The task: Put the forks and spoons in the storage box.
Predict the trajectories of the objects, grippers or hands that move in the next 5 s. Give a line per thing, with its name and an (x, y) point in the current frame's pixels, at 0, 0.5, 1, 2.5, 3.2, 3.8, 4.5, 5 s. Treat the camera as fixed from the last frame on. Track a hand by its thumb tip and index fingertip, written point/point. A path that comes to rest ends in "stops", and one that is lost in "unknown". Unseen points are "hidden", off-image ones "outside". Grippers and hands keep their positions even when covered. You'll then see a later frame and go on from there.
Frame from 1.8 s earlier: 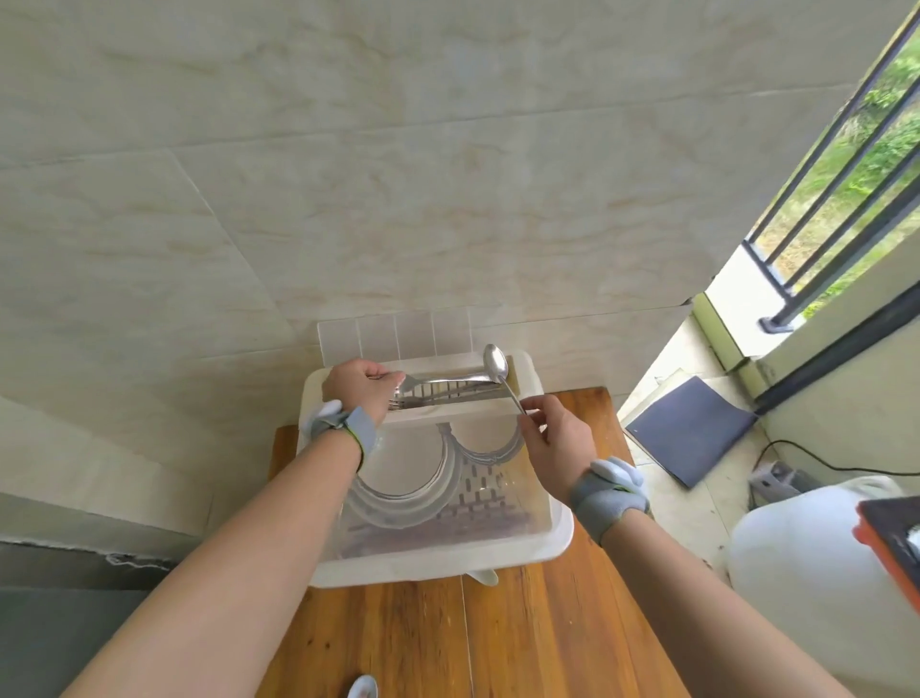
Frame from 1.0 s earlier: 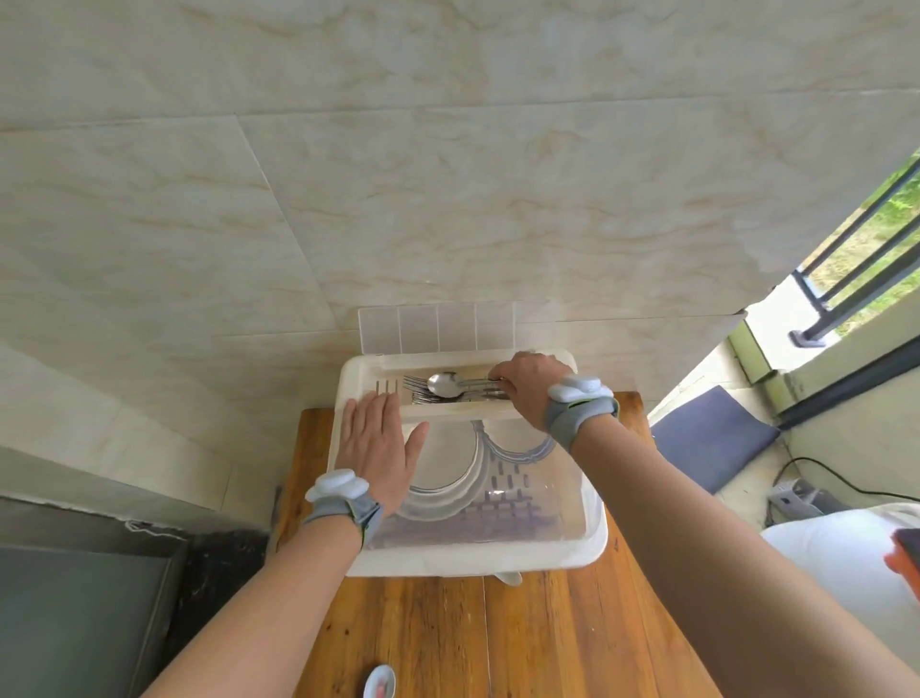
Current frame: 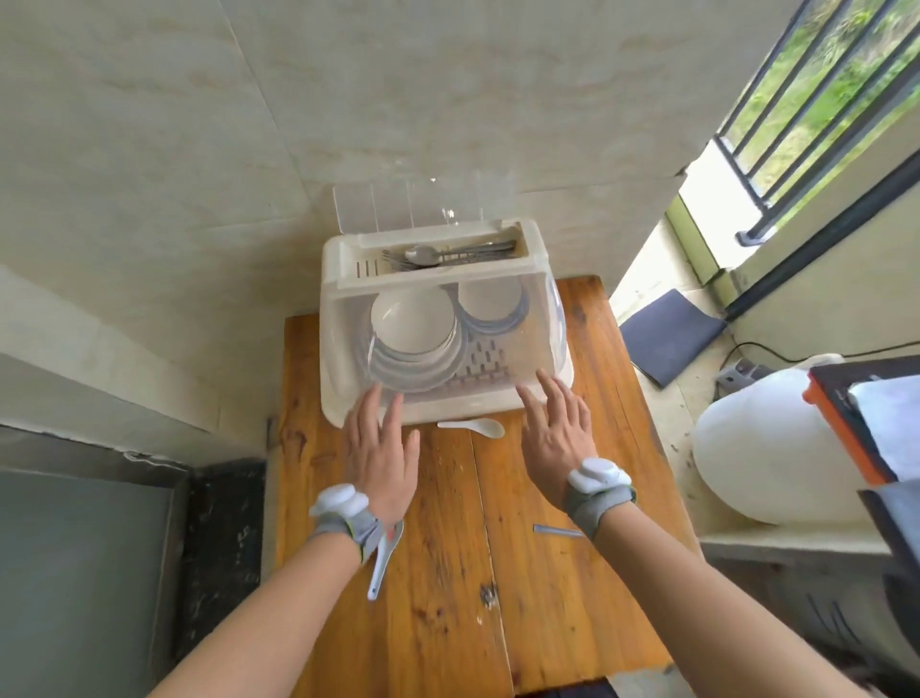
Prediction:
small metal spoon: (566, 533) (566, 533) hidden (443, 214) (478, 158) stops
ceramic soup spoon with red pattern: (384, 558) (384, 558) (420, 536) (379, 310) (398, 272) (398, 267) (380, 229) (416, 265)
left hand: (411, 429)/(398, 399) (390, 573)/(391, 542) (407, 556)/(421, 545) (366, 307)/(369, 299) (378, 273)/(394, 266) (382, 247)/(389, 243) (377, 228)/(365, 208) (374, 249)/(380, 246)
right hand: (537, 431)/(525, 387) (557, 527)/(545, 515) (550, 526)/(538, 515) (501, 240)/(488, 247) (513, 265)/(535, 242) stops

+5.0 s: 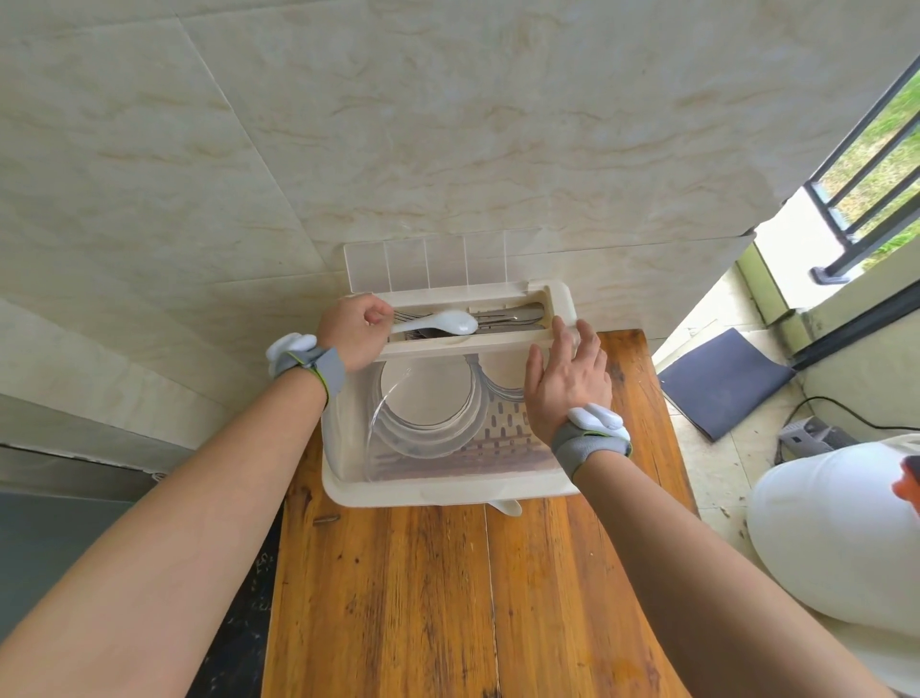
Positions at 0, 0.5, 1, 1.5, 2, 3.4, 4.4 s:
ceramic soup spoon with red pattern: (436, 322) (440, 316) (380, 309) (394, 323) (401, 326) hidden (403, 330)
plain white soup spoon: (505, 507) (505, 507) (505, 507) (505, 507) (505, 507) (481, 502) (502, 541)
left hand: (383, 320)/(391, 315) (420, 323)/(416, 314) (402, 326)/(339, 280) (405, 322)/(374, 311) (363, 343)/(347, 319) (433, 591)/(446, 547) (419, 508)/(420, 514)
right hand: (539, 347)/(561, 321) (539, 347)/(561, 320) (540, 349)/(561, 321) (467, 324)/(460, 349) (443, 321)/(432, 319) (514, 534)/(500, 494) (517, 495)/(492, 524)

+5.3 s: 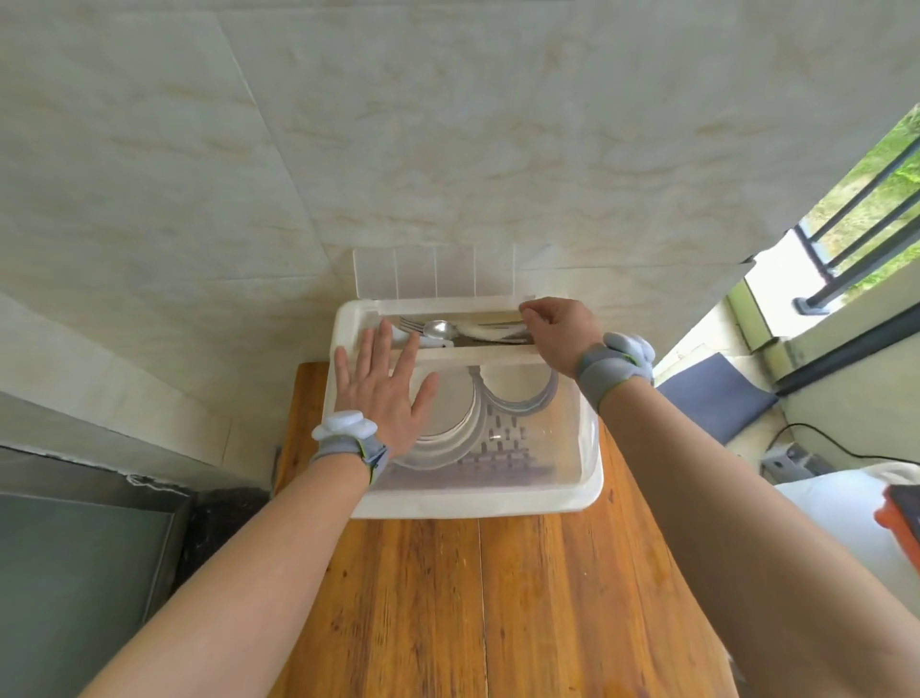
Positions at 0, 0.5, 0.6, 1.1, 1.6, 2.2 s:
clear plastic cutlery compartment lid: (434, 272) (434, 272) (434, 272) (434, 272) (435, 270) (453, 324)
left hand: (428, 372)/(411, 331) (429, 369)/(412, 329) (428, 369)/(411, 329) (430, 369)/(401, 324) (353, 245)/(351, 249) (404, 371)/(372, 328)
right hand: (526, 310)/(516, 307) (492, 353)/(496, 334) (497, 348)/(504, 321) (495, 357)/(561, 304) (492, 355)/(581, 303) (491, 361)/(523, 321)

